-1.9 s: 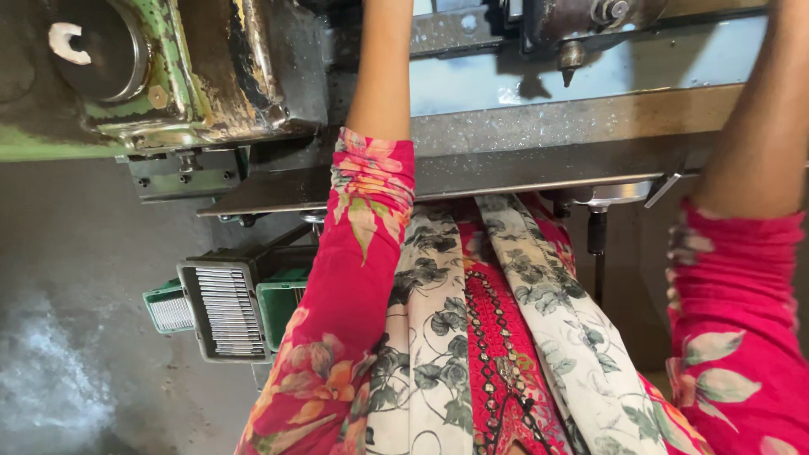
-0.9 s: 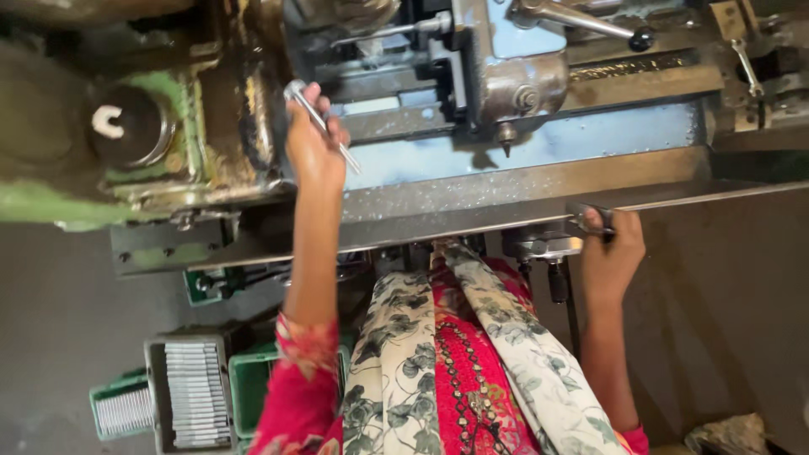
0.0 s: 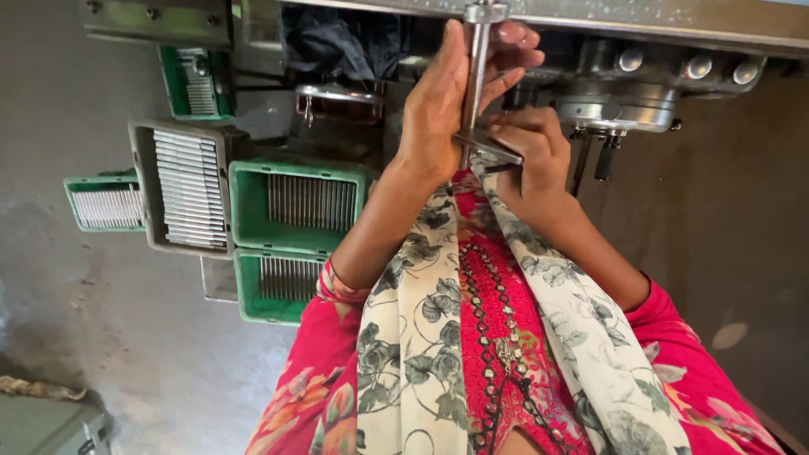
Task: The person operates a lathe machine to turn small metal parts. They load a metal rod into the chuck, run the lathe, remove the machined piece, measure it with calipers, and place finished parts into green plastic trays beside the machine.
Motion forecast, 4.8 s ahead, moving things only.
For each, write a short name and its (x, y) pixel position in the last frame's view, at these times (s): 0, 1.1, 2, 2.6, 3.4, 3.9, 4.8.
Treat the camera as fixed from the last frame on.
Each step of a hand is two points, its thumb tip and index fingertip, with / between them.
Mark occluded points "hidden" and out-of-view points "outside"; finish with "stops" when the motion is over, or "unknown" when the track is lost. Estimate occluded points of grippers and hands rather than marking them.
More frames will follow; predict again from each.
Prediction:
steel shaft: (474, 86) (459, 168) (483, 172) (451, 194) (450, 153) (478, 172) (114, 202)
round metal clamp collar with screw (lathe dog): (485, 13) (421, 90) (444, 101) (457, 167) (449, 125) (482, 148) (69, 198)
flat metal snap gauge: (488, 147) (523, 168) (542, 172) (478, 227) (469, 184) (497, 205) (737, 103)
dark hex key: (502, 167) (545, 194) (563, 201) (528, 201) (488, 202) (502, 223) hidden
left hand: (440, 31)/(511, 44) (449, 174)/(460, 119) (477, 172)/(479, 132) (453, 194)/(477, 199) (422, 139)/(472, 155) (466, 194)/(509, 172) (104, 210)/(124, 184)
right hand: (507, 141)/(505, 130) (507, 190)/(504, 173) (522, 191)/(526, 181) (512, 225)/(496, 212) (464, 182)/(466, 178) (473, 207)/(501, 192) (731, 118)/(731, 118)

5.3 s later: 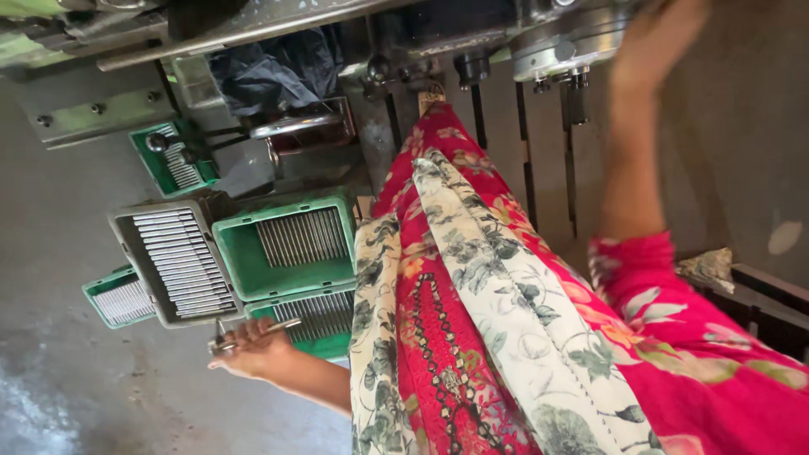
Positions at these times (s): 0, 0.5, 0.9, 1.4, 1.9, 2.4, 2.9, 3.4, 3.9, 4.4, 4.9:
steel shaft: (263, 332) (249, 322) (266, 315) (282, 353) (320, 370) (315, 346) (288, 301) (299, 294) (304, 305) (293, 212) (318, 185)
round metal clamp collar with screw (lathe dog): (221, 344) (201, 332) (226, 322) (242, 368) (286, 391) (279, 363) (244, 310) (252, 298) (260, 311) (291, 210) (317, 182)
left hand: (205, 368)/(230, 344) (194, 353)/(215, 329) (214, 334)/(237, 316) (234, 393)/(254, 364) (280, 413)/(293, 385) (269, 375)/(288, 358) (232, 325)/(258, 301) (240, 316)/(268, 293) (247, 328)/(276, 307) (301, 188)/(311, 205) (323, 153)/(336, 171)

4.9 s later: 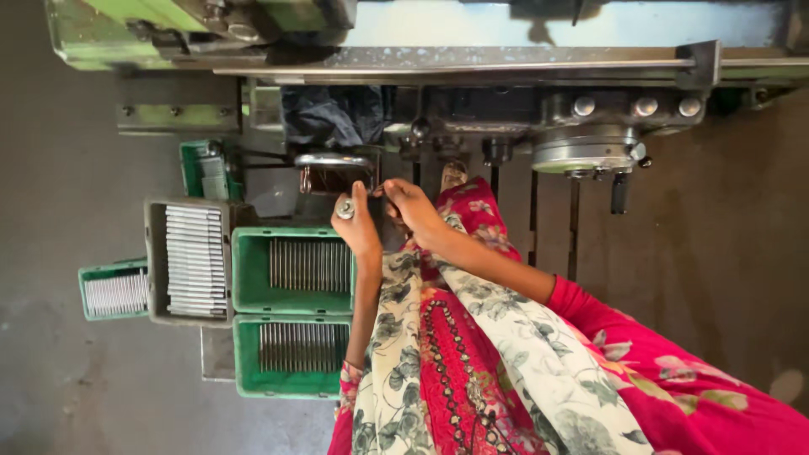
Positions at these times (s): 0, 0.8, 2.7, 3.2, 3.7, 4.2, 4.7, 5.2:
steel shaft: hidden hidden hidden hidden (293, 306) (387, 172) (401, 150) (405, 115)
round metal clamp collar with screw (lathe dog): (346, 207) hidden (522, 209) (484, 200) (440, 204) (393, 157) (402, 149) (454, 108)
dark hex key: (379, 188) hidden (550, 205) (508, 193) (478, 183) (433, 167) (457, 160) (495, 89)
left hand: (359, 184)/(365, 202) (349, 183)/(357, 184) (304, 316)/(290, 316) (329, 327)/(326, 313) (292, 292)/(295, 292) (383, 162)/(403, 156) (404, 155)/(411, 136) (481, 105)/(440, 104)
right hand: (387, 185)/(378, 198) (354, 201)/(372, 193) (530, 208)/(538, 202) (495, 197)/(499, 193) (452, 199)/(455, 193) (415, 165)/(425, 156) (460, 164)/(459, 155) (490, 117)/(477, 145)

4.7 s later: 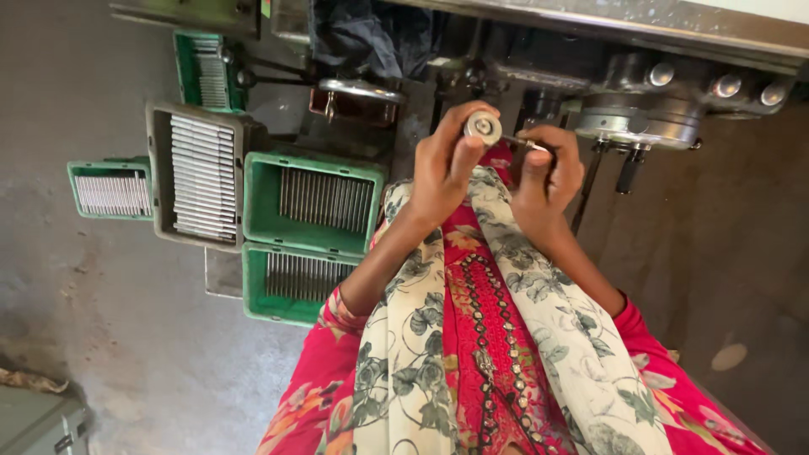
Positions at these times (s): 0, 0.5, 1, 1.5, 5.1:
steel shaft: (480, 129) (483, 82) (553, 18) outside outside
round metal clamp collar with screw (lathe dog): (482, 128) (539, 82) outside outside hidden
dark hex key: (531, 144) (597, 74) outside hidden hidden
left hand: (486, 138)/(491, 113) (571, 86)/(523, 74) outside outside outside
right hand: (536, 151)/(532, 137) (570, 95)/(547, 124) outside (631, 2)/outside unknown

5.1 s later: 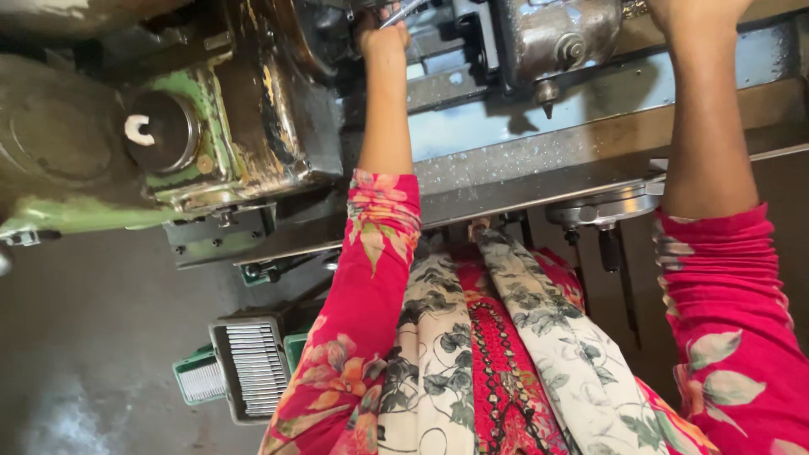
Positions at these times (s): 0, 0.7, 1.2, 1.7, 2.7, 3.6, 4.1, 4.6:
steel shaft: (399, 15) (405, 14) (395, 24) (397, 66) (401, 195) (415, 287) (412, 298) (295, 350)
round metal clamp collar with screw (lathe dog): hidden hidden hidden hidden (373, 139) (406, 229) (367, 250) (388, 281)
flat metal snap gauge: (657, 174) (657, 174) (657, 174) (657, 174) (532, 204) (436, 334) (463, 323) (553, 307)
dark hex key: hidden hidden hidden hidden hidden (454, 341) (499, 344) (574, 334)

